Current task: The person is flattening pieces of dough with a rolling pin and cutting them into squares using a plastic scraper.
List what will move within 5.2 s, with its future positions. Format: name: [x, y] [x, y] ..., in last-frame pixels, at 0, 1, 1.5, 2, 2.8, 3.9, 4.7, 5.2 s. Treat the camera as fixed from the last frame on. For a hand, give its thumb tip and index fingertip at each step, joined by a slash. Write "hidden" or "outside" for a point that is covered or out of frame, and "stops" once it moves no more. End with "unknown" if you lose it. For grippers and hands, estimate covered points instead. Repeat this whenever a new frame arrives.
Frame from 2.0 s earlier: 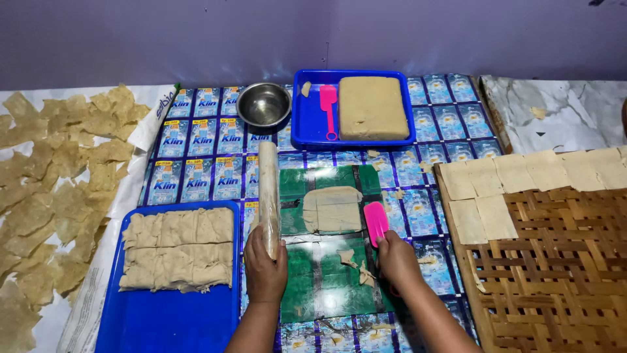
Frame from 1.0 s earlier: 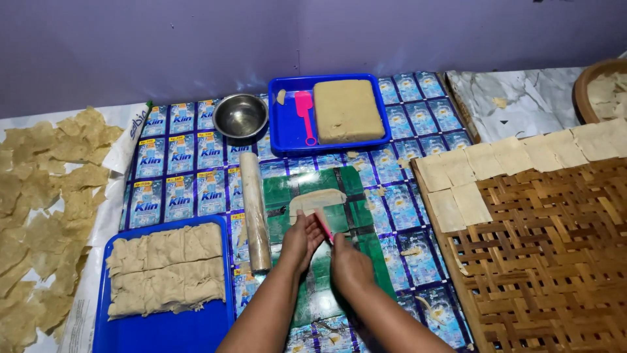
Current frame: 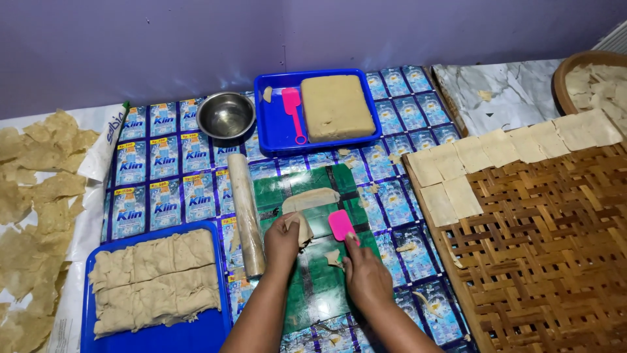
pink plastic scraper: [343, 228] [359, 229] [359, 229] [359, 229] [359, 229] [359, 229] [360, 223] [366, 252]
thin dough square: [299, 227] [380, 257] [468, 256] [489, 167] [491, 185] stops
left hand: [294, 224]/[294, 217] [376, 247]/[385, 241] [443, 244]/[437, 234] [477, 276]/[479, 244] [478, 277]/[480, 244] [418, 296]/[408, 266] [314, 278]/[293, 257] [314, 279]/[293, 259]
right hand: [346, 258]/[351, 236] [409, 239]/[382, 237] [494, 254]/[480, 247] [515, 176]/[502, 171] [515, 197]/[508, 192] [520, 201]/[522, 197] [382, 249]/[380, 236] [390, 255]/[384, 246]

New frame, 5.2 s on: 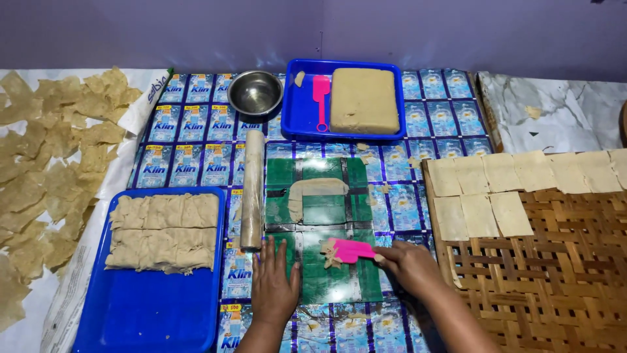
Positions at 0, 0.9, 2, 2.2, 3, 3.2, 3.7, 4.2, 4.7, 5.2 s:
pink plastic scraper: [354, 251] [311, 203] [356, 181] [341, 179] [332, 215] [296, 215] [297, 229] [310, 233] [316, 250] [313, 251]
small dough scraps: [330, 254] [320, 207] stops
left hand: [297, 266]/[281, 242] [293, 266]/[276, 243] [305, 192]/[305, 177] [309, 189]/[311, 177] [326, 223]/[326, 214] [309, 221]/[313, 215] [307, 235]/[309, 230] [316, 243]/[316, 241] [322, 258]/[325, 258] [320, 259]/[323, 260]
right hand: [380, 260]/[377, 249] [328, 225]/[326, 217] [380, 191]/[379, 189] [366, 185]/[362, 185] [342, 236]/[338, 222] [324, 239]/[321, 228] [337, 208]/[339, 208] [349, 215]/[351, 208] [349, 199]/[353, 206] [347, 204]/[354, 208]

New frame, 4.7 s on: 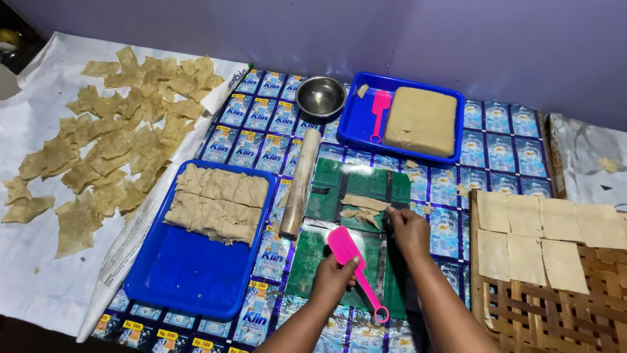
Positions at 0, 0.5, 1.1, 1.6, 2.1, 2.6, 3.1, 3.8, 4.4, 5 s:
pink plastic scraper: [349, 254] [345, 254] [334, 250] [241, 269] [255, 252] [253, 238] [245, 237] [257, 233] [221, 232] [390, 260]
chunk of beige dough: [241, 224] [241, 224] [241, 224] [241, 224] [241, 224] [240, 220] [216, 211] [229, 213] [231, 211] [352, 196]
left hand: [354, 262]/[356, 262] [351, 262]/[354, 264] [312, 280]/[315, 264] [208, 233]/[206, 208] [235, 232]/[236, 208] [221, 230]/[230, 206] [195, 206]/[208, 194] [220, 213]/[229, 191] [213, 201]/[222, 192] [351, 190]/[344, 182]
right hand: [392, 211]/[394, 219] [389, 216]/[395, 221] [335, 274]/[331, 274] [239, 276]/[230, 279] [249, 252]/[248, 249] [240, 252]/[250, 236] [230, 253]/[230, 250] [246, 252]/[250, 247] [228, 268]/[228, 240] [382, 282]/[379, 280]

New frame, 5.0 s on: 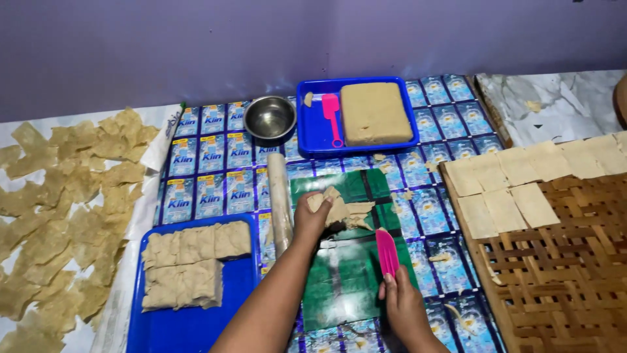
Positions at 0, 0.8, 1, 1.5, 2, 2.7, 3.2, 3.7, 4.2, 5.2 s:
plastic-wrapped rolling pin: [280, 206] [280, 206] [280, 206] [280, 206] [277, 202] [350, 191] [343, 189] [342, 192] [350, 197] [346, 211]
pink plastic scraper: [388, 256] [340, 222] [345, 217] [415, 226] [416, 219] hidden hidden [419, 215] stops
chunk of beige dough: [330, 206] [351, 188] [354, 182] [367, 192] [346, 189] stops
left hand: [329, 202]/[318, 195] [350, 178]/[350, 169] [352, 173]/[353, 166] [367, 178]/[359, 160] [294, 239]/[265, 217] [334, 212]/[333, 183] [314, 180]/[310, 187] [312, 184]/[310, 188] [316, 179]/[312, 157] [315, 191]/[305, 175]
right hand: [389, 280]/[386, 279] [374, 201]/[374, 203] [371, 199]/[372, 198] [436, 229]/[438, 210] [438, 231]/[436, 226] [371, 171]/[381, 170] [361, 168]/[368, 174] [362, 173]/[368, 178] [365, 165]/[368, 145] [362, 187]/[361, 168]

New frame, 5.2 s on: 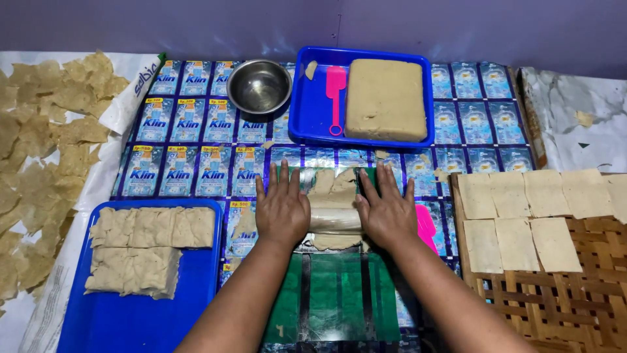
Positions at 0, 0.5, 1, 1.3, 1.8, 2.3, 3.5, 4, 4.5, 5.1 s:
plastic-wrapped rolling pin: [335, 220] [336, 197] [333, 232] [337, 248] [332, 239] [334, 194] [331, 252] [336, 252] [335, 223] [337, 196]
left hand: [302, 193]/[296, 170] [301, 154]/[291, 130] [306, 221]/[303, 203] [302, 259]/[300, 237] [305, 227]/[297, 208] [306, 149]/[293, 130] [299, 274]/[290, 243] [308, 262]/[299, 233] [299, 206]/[295, 207] [299, 168]/[297, 167]
right hand: [357, 196]/[362, 172] [357, 159]/[371, 134] [358, 219]/[373, 195] [360, 256]/[377, 227] [354, 227]/[373, 199] [354, 153]/[366, 128] [354, 272]/[375, 237] [363, 263]/[373, 239] [372, 205]/[377, 211] [368, 160]/[381, 159]

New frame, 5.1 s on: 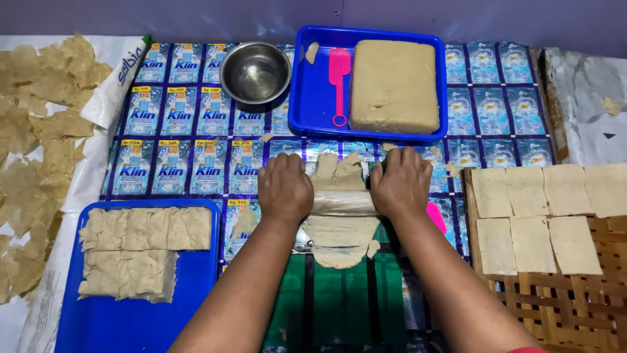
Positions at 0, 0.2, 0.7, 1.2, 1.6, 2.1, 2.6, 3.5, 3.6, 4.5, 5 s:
plastic-wrapped rolling pin: [342, 203] [341, 213] [338, 245] [342, 190] [337, 218] [343, 260] [277, 221] [269, 224] stops
pink plastic scraper: [436, 218] [436, 218] [436, 218] [436, 218] [436, 218] [436, 218] [426, 215] [374, 241] [375, 237] [348, 239] [337, 251]
left hand: [303, 174]/[300, 173] [301, 190]/[299, 167] [302, 249]/[293, 223] [304, 149]/[295, 119] [307, 207]/[300, 180] [310, 272]/[302, 248] [281, 270]/[253, 246] [278, 279]/[259, 253] [279, 278]/[259, 252] [278, 277]/[259, 252] [282, 281]/[284, 262]
right hand: [376, 165]/[390, 164] [374, 184]/[382, 162] [371, 247]/[382, 223] [367, 146]/[379, 117] [363, 204]/[374, 173] [382, 282]/[381, 255] [431, 249]/[443, 239] [370, 277]/[379, 275] [370, 270]/[380, 269] [345, 275]/[351, 272] [326, 289]/[338, 280]

